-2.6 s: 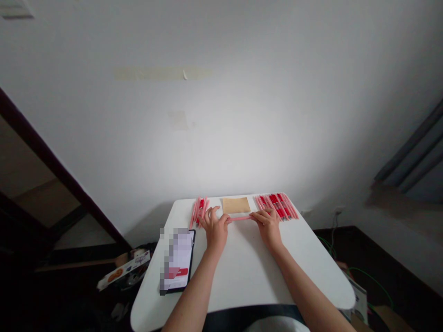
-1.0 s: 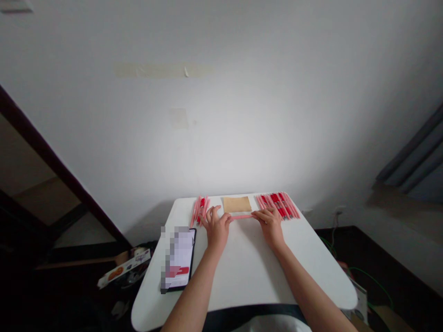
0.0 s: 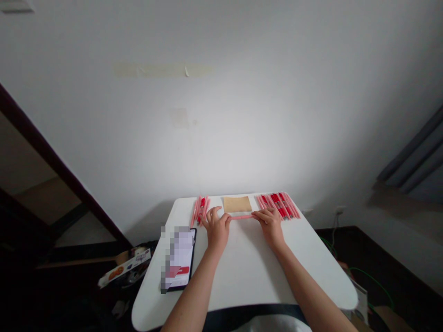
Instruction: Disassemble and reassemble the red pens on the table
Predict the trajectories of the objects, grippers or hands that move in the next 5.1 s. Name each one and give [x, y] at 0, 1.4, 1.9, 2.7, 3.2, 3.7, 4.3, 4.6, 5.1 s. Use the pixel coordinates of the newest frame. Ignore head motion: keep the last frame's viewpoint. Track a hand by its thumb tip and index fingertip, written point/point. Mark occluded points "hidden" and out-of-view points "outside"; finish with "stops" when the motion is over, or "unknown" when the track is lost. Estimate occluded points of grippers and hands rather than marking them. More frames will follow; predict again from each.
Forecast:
red translucent pen barrel: [245, 217] [245, 216] [246, 216] [254, 212] [256, 211] [254, 212] [252, 215] [255, 213] [259, 209]
right hand: [255, 215]/[251, 214] [255, 215]/[252, 214] [258, 213]/[253, 212] [261, 212]/[257, 210] [264, 211]/[260, 209] [262, 212]/[258, 210] [260, 214]/[254, 212] [264, 212]/[258, 210] [267, 210]/[263, 207]

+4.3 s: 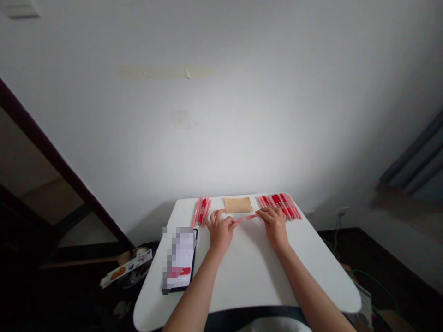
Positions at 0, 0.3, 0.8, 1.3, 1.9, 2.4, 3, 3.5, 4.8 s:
red translucent pen barrel: [253, 216] [257, 214] [260, 210] [260, 210] [261, 210] [258, 211] [247, 221] [247, 220] [252, 214]
red pen grip tip: [237, 223] [235, 221] [232, 219] [225, 218] [226, 219] [226, 217] hidden hidden hidden
white pen refill: [245, 219] [244, 217] [241, 211] [224, 210] stops
left hand: [235, 224]/[234, 224] [234, 222]/[233, 222] [230, 220]/[230, 221] [226, 221]/[225, 222] [226, 223]/[223, 221] [228, 222]/[225, 218] [237, 225]/[237, 221] [236, 224]/[237, 222] [235, 221]/[234, 223]
right hand: [262, 215]/[255, 213] [265, 213]/[260, 211] [269, 211]/[264, 208] [269, 211]/[265, 209] [269, 211]/[265, 209] [265, 213]/[261, 211] [253, 218]/[248, 216] [255, 218]/[250, 215] [259, 215]/[256, 214]

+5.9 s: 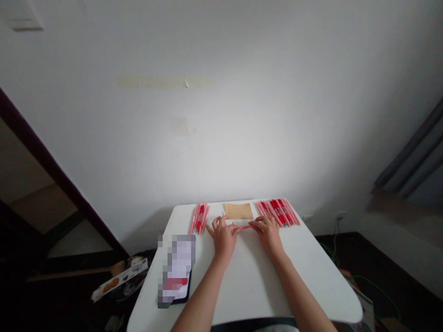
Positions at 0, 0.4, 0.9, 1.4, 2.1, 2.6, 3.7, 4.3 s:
left hand: [237, 230]/[239, 228] [238, 232]/[239, 229] [239, 233]/[240, 231] [237, 231]/[237, 231] [237, 230]/[236, 229] [237, 230]/[235, 227] [227, 228]/[225, 224] [226, 227]/[224, 225]
right hand: [253, 224]/[249, 223] [253, 224]/[249, 222] [253, 221]/[251, 218] [256, 220]/[255, 221] [259, 222]/[258, 222] [257, 225]/[255, 225] [250, 228]/[245, 225] [246, 227]/[240, 224]

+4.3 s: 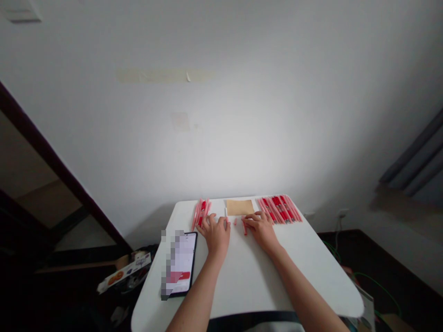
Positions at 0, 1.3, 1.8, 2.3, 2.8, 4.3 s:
red pen grip tip: hidden [227, 219] [228, 218] [236, 224] [237, 224] [229, 218]
white pen refill: [226, 211] [226, 212] [234, 210] [246, 220] [247, 221] [247, 216]
left hand: [227, 222]/[225, 221] [225, 223]/[225, 225] [225, 221]/[226, 222] [236, 225]/[235, 225] [237, 225]/[236, 223] [228, 219]/[228, 218]
right hand: [247, 223]/[241, 220] [252, 225]/[248, 224] [255, 223]/[250, 220] [255, 223]/[249, 217] [256, 221]/[252, 221] [260, 218]/[257, 219]

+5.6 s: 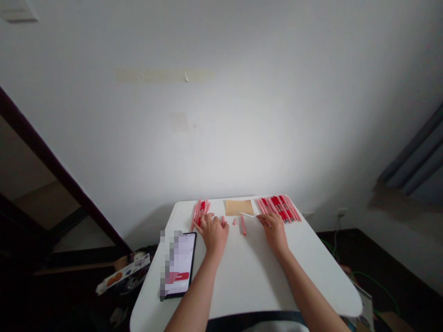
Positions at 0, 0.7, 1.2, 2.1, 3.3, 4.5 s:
left hand: [222, 221]/[221, 224] [229, 221]/[229, 216] [232, 221]/[233, 219] [228, 223]/[227, 224] [226, 223]/[226, 223] [230, 222]/[231, 221]

